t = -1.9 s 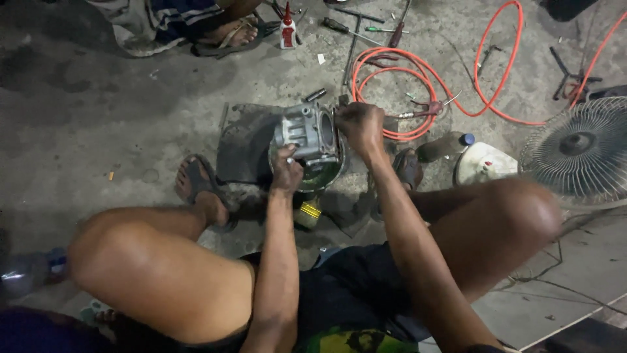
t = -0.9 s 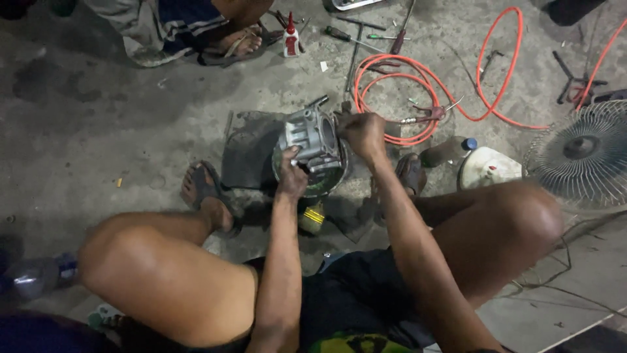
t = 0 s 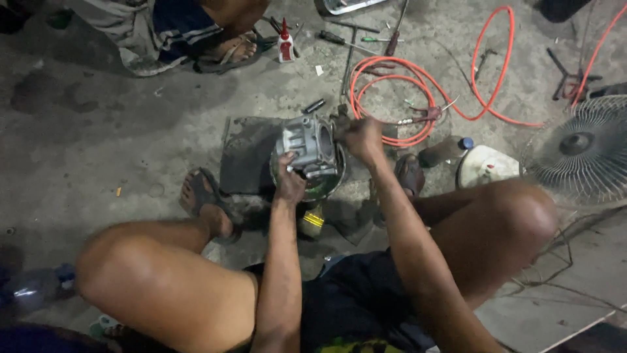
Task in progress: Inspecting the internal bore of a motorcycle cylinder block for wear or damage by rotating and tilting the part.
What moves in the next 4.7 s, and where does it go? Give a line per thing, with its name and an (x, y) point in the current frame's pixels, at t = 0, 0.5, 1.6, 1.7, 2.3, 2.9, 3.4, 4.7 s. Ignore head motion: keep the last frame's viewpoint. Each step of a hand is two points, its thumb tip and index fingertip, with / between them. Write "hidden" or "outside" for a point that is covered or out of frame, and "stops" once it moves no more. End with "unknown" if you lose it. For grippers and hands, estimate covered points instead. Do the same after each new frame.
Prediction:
left hand: (288, 149)/(301, 146) (284, 145)/(295, 144) (289, 141)/(309, 143) (289, 141)/(309, 143) (269, 142)/(289, 138) (285, 146)/(296, 145) (282, 148)/(292, 144) (287, 150)/(289, 142)
right hand: (341, 134)/(344, 128) (337, 138)/(340, 134) (338, 129)/(338, 128) (339, 131)/(339, 128) (344, 122)/(353, 116) (337, 141)/(343, 141) (337, 127)/(343, 128) (341, 136)/(343, 133)

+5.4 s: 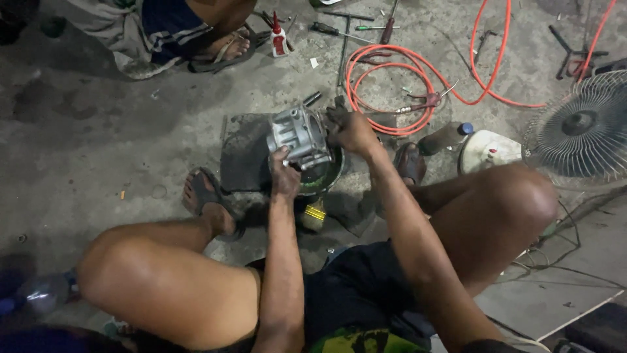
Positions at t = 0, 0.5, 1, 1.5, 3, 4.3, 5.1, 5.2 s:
left hand: (286, 147)/(294, 142) (286, 149)/(292, 145) (286, 144)/(292, 141) (286, 146)/(294, 142) (260, 144)/(277, 138) (292, 150)/(299, 143) (282, 145)/(298, 142) (280, 145)/(296, 141)
right hand: (332, 127)/(335, 126) (333, 126)/(335, 125) (335, 127)/(334, 120) (333, 133)/(338, 133) (348, 109)/(348, 96) (335, 126)/(335, 120) (332, 122)/(335, 120) (332, 122)/(334, 121)

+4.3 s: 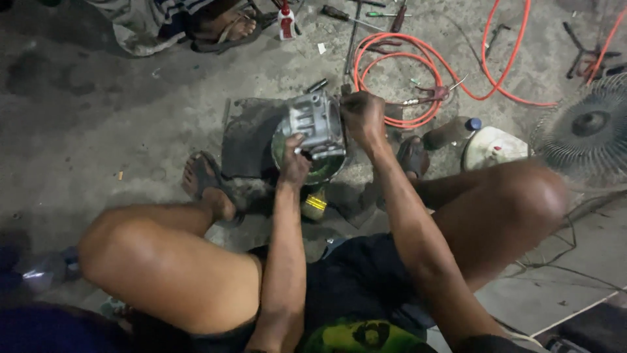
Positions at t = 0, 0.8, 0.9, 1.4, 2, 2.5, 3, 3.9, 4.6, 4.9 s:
left hand: (297, 138)/(305, 130) (288, 132)/(304, 129) (286, 132)/(302, 129) (277, 130)/(295, 125) (291, 134)/(299, 126) (295, 135)/(302, 129) (292, 137)/(292, 129) (292, 131)/(290, 125) (307, 137)/(303, 128) (289, 138)/(291, 138)
right hand: (342, 115)/(342, 109) (340, 110)/(343, 109) (340, 110)/(342, 109) (357, 95)/(361, 92) (339, 114)/(340, 111) (346, 120)/(349, 119) (349, 120)/(352, 127) (350, 127)/(349, 124) (340, 124)/(341, 119) (334, 135)/(340, 130)

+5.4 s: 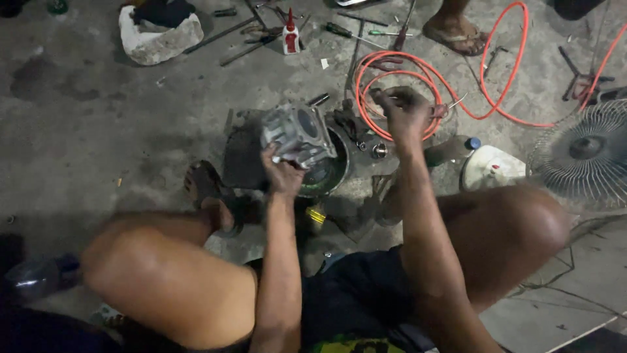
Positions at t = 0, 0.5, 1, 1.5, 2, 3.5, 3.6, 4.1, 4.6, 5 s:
silver motorcycle cylinder block: (296, 136) (295, 130) (294, 131) (293, 130) (296, 129) (305, 133) (307, 137) (310, 136) (297, 129) (299, 132)
left hand: (270, 141)/(289, 136) (255, 146)/(278, 135) (258, 147)/(276, 138) (254, 146)/(275, 135) (260, 143)/(280, 134) (293, 148)/(297, 140) (294, 149)/(296, 140) (300, 140)/(295, 141) (258, 147)/(277, 141) (259, 153)/(280, 147)
right hand: (381, 97)/(385, 97) (365, 100)/(371, 94) (361, 100)/(361, 97) (356, 108)/(360, 92) (336, 133)/(339, 126) (335, 136)/(340, 129) (335, 133)/(337, 127) (341, 127)/(341, 124) (373, 103)/(378, 91) (359, 100)/(355, 102)

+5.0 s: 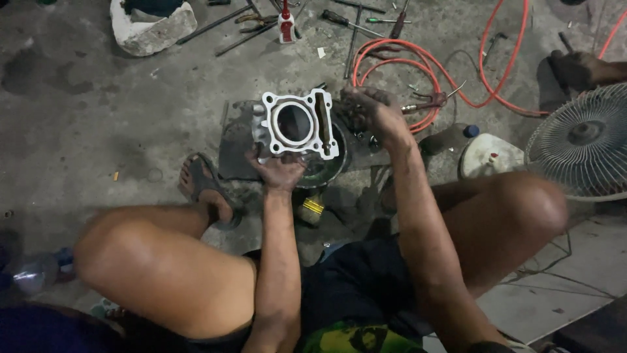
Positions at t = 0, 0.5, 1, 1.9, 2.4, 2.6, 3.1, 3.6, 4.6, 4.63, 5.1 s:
silver motorcycle cylinder block: (294, 126) (297, 128) (300, 131) (291, 124) (295, 122) (301, 124) (300, 136) (326, 129) (309, 120) (305, 120) (298, 117)
left hand: (253, 147)/(275, 141) (266, 148)/(281, 142) (279, 134)/(290, 135) (257, 141)/(290, 130) (268, 145)/(320, 122) (272, 144)/(330, 123) (283, 142)/(323, 132) (303, 152)/(329, 150) (281, 139)/(295, 137) (278, 138)/(293, 133) (275, 144)/(280, 147)
right hand: (352, 92)/(349, 94) (333, 125)/(335, 114) (330, 122)/(335, 116) (368, 92)/(369, 97) (360, 96)/(356, 120) (344, 106)/(343, 131) (342, 116)/(343, 132) (329, 126)/(347, 141) (325, 157)/(332, 152) (330, 151)/(339, 147) (337, 140)/(340, 150)

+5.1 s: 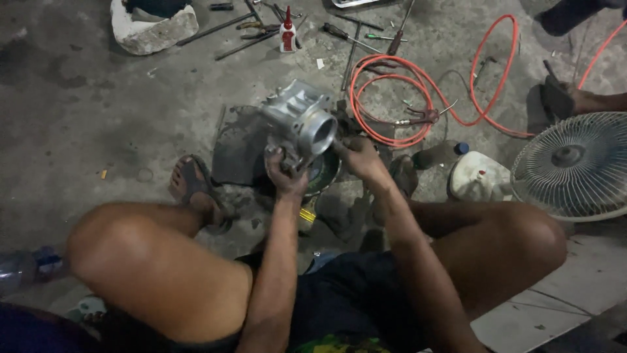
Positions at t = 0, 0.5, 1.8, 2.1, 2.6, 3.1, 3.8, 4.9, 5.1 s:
silver motorcycle cylinder block: (299, 120) (312, 118) (333, 129) (310, 154) (296, 144) (288, 138) (298, 143) stops
left hand: (275, 145)/(280, 148) (314, 156)/(291, 145) (295, 138)/(311, 141) (318, 176)/(311, 168) (293, 164)/(300, 159) (294, 168)/(301, 165) (272, 193)/(279, 192) (304, 164)/(306, 170) (302, 165)/(302, 166)
right hand: (335, 145)/(338, 155) (343, 140)/(341, 140) (357, 140)/(351, 145) (341, 150)/(351, 157) (338, 132)/(342, 127) (339, 126)/(343, 116) (328, 150)/(323, 141) (326, 139)/(327, 132) (330, 131)/(333, 126)

